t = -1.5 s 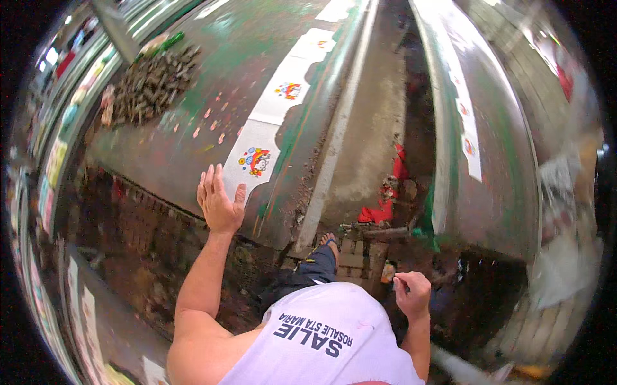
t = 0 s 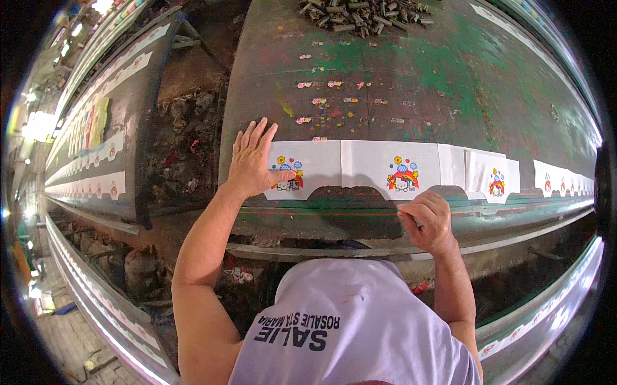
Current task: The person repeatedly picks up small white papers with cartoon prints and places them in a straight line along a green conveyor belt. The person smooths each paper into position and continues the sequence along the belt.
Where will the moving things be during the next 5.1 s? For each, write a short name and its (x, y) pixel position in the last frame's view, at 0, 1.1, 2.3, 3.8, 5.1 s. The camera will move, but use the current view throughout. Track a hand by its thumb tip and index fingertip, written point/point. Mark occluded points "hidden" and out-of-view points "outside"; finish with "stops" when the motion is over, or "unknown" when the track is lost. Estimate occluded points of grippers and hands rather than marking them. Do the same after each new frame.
white cartoon-print piece: (284, 173) (284, 180) (296, 111) stops
white cartoon-print piece: (402, 173) (402, 173) (401, 174) (414, 106) (414, 106)
white cartoon-print piece: (496, 181) (496, 181) (496, 181) (488, 182) (522, 139)
left hand: (293, 174)/(273, 125) (260, 161)/(265, 136) (334, 130)/(341, 111) (363, 100)/(362, 71) (442, 142)/(446, 128)
right hand: (399, 211)/(404, 209) (326, 171)/(326, 168) (419, 148)/(421, 144) (501, 154)/(502, 151) (482, 168)/(477, 158)

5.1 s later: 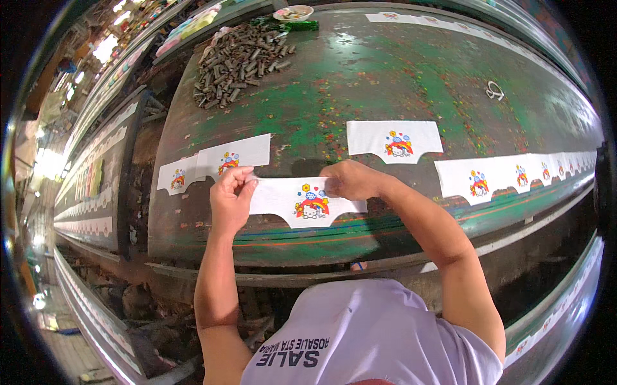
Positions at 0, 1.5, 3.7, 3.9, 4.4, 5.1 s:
white cartoon-print piece: (397, 142) (397, 144) (291, 159) (289, 153) stops
white cartoon-print piece: (310, 201) (285, 149) (285, 149) hidden hidden hidden
left hand: (252, 182)/(250, 170) (348, 153)/(350, 130) (250, 160)/(252, 143) (251, 155)/(246, 140) (245, 148)/(228, 133) (442, 225)/(452, 191)
right hand: (329, 195)/(325, 185) (420, 133)/(423, 133) (347, 137)/(346, 137) (336, 128)/(338, 126) (340, 127)/(340, 121) (487, 160)/(485, 154)

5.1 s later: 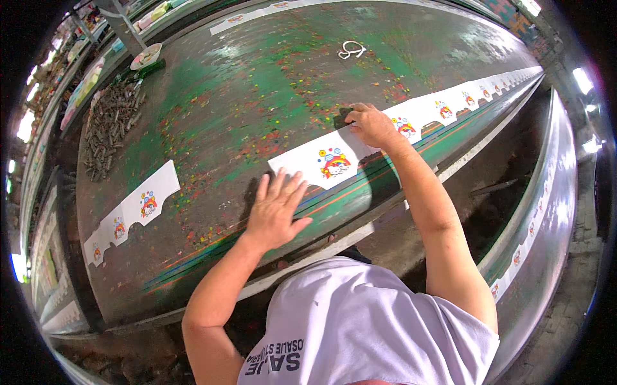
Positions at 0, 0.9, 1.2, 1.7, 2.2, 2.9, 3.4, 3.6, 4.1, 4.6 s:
white cartoon-print piece: (333, 162) (333, 167) (312, 144) (298, 120) (290, 118) stops
white cartoon-print piece: (403, 128) (403, 128) (403, 128) (403, 128) (403, 128) (405, 127) (362, 91) stops
left hand: (306, 220)/(301, 182) (296, 174)/(291, 143) (265, 145)/(254, 128) (247, 124)/(236, 111) (244, 131)/(236, 123) (355, 131)/(350, 111) (312, 99)/(303, 87) (310, 99)/(300, 86) (337, 101)/(334, 80) (410, 111)/(414, 93)
right hand: (353, 128)/(350, 122) (353, 145)/(358, 144) (342, 110)/(339, 104) (332, 92)/(335, 88) (385, 104)/(387, 101) (411, 109)/(411, 107) (379, 78)/(379, 71) (378, 79)/(380, 74) (418, 88)/(419, 88) (440, 101)/(441, 100)

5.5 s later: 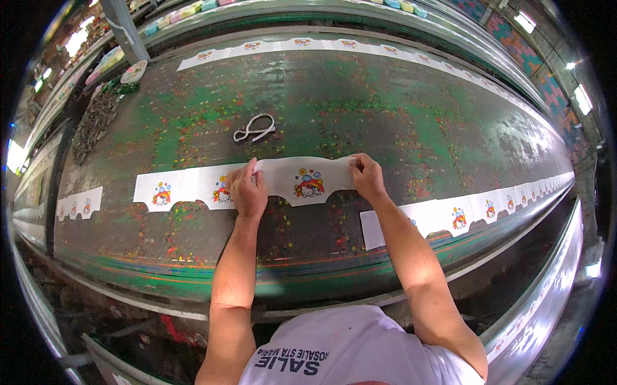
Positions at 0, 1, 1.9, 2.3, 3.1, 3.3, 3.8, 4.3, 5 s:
white cartoon-print piece: (409, 222) (404, 229) (389, 192) (384, 176) stops
white cartoon-print piece: (459, 218) (459, 218) (459, 218) (459, 218) (459, 218) (458, 220) (455, 205) (436, 172) (443, 172)
left hand: (258, 173)/(254, 160) (354, 216)/(363, 199) (338, 179)/(330, 166) (334, 168)/(331, 154) (397, 196)/(405, 182) (423, 210)/(435, 195) (420, 192)/(415, 180) (396, 167)/(395, 155) (414, 174)/(420, 158)
right hand: (350, 166)/(351, 159) (416, 206)/(417, 203) (414, 176)/(412, 170) (408, 165)/(411, 159) (458, 200)/(458, 198) (460, 216)/(460, 214) (467, 197)/(464, 191) (449, 164)/(449, 157) (485, 191)/(486, 190)

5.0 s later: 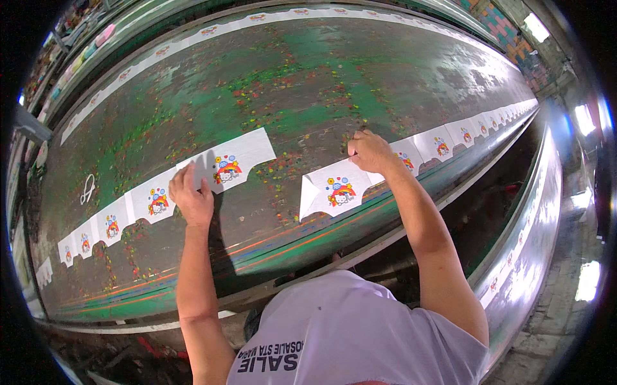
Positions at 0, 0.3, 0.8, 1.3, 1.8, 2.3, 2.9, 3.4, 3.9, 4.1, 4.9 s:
white cartoon-print piece: (339, 191) (339, 190) (347, 185) (305, 143) stops
white cartoon-print piece: (404, 162) (404, 162) (404, 162) (404, 162) (404, 162) (404, 162) (402, 163) (367, 121) stops
left hand: (202, 180)/(193, 163) (285, 184)/(286, 164) (291, 187)/(285, 172) (251, 153)/(244, 141) (247, 151)/(235, 132) (317, 160)/(317, 142) (359, 169)/(356, 152) (319, 135)/(312, 112) (333, 132)/(330, 113) (333, 128)/(325, 109) (413, 146)/(410, 132)
right hand: (352, 158)/(355, 156) (350, 171)/(348, 170) (371, 164)/(362, 157) (333, 123)/(332, 114) (343, 114)/(340, 114) (394, 146)/(391, 144) (414, 148)/(406, 141) (383, 108)/(382, 102) (392, 102)/(389, 101) (413, 119)/(415, 118) (452, 144)/(446, 138)

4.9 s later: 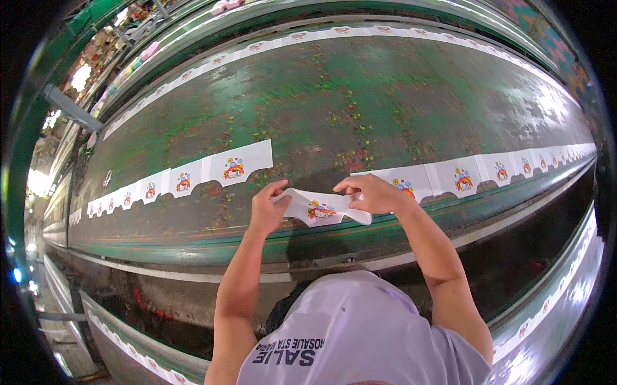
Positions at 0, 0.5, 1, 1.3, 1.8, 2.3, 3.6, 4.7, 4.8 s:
white cartoon-print piece: (321, 209) (305, 163) (302, 154) stops
white cartoon-print piece: (402, 188) (402, 188) (402, 188) (402, 188) (401, 191) (392, 179) (382, 140) stops
white cartoon-print piece: (463, 179) (463, 179) (463, 179) (463, 179) (463, 179) (463, 179) (449, 185) (433, 144) (432, 143)
left hand: (286, 199)/(286, 182) (265, 162)/(259, 151) (266, 156)/(259, 144) (267, 159)/(259, 144) (352, 184)/(355, 166) (344, 170)/(340, 157) (377, 170)/(378, 154) (394, 142)/(391, 131) (394, 140)/(391, 129)
right hand: (350, 204)/(342, 194) (349, 147)/(348, 137) (349, 137)/(352, 131) (374, 147)/(375, 146) (412, 177)/(411, 176) (423, 171)/(421, 167) (465, 164)/(464, 161) (455, 133)/(454, 126) (454, 132)/(453, 125)

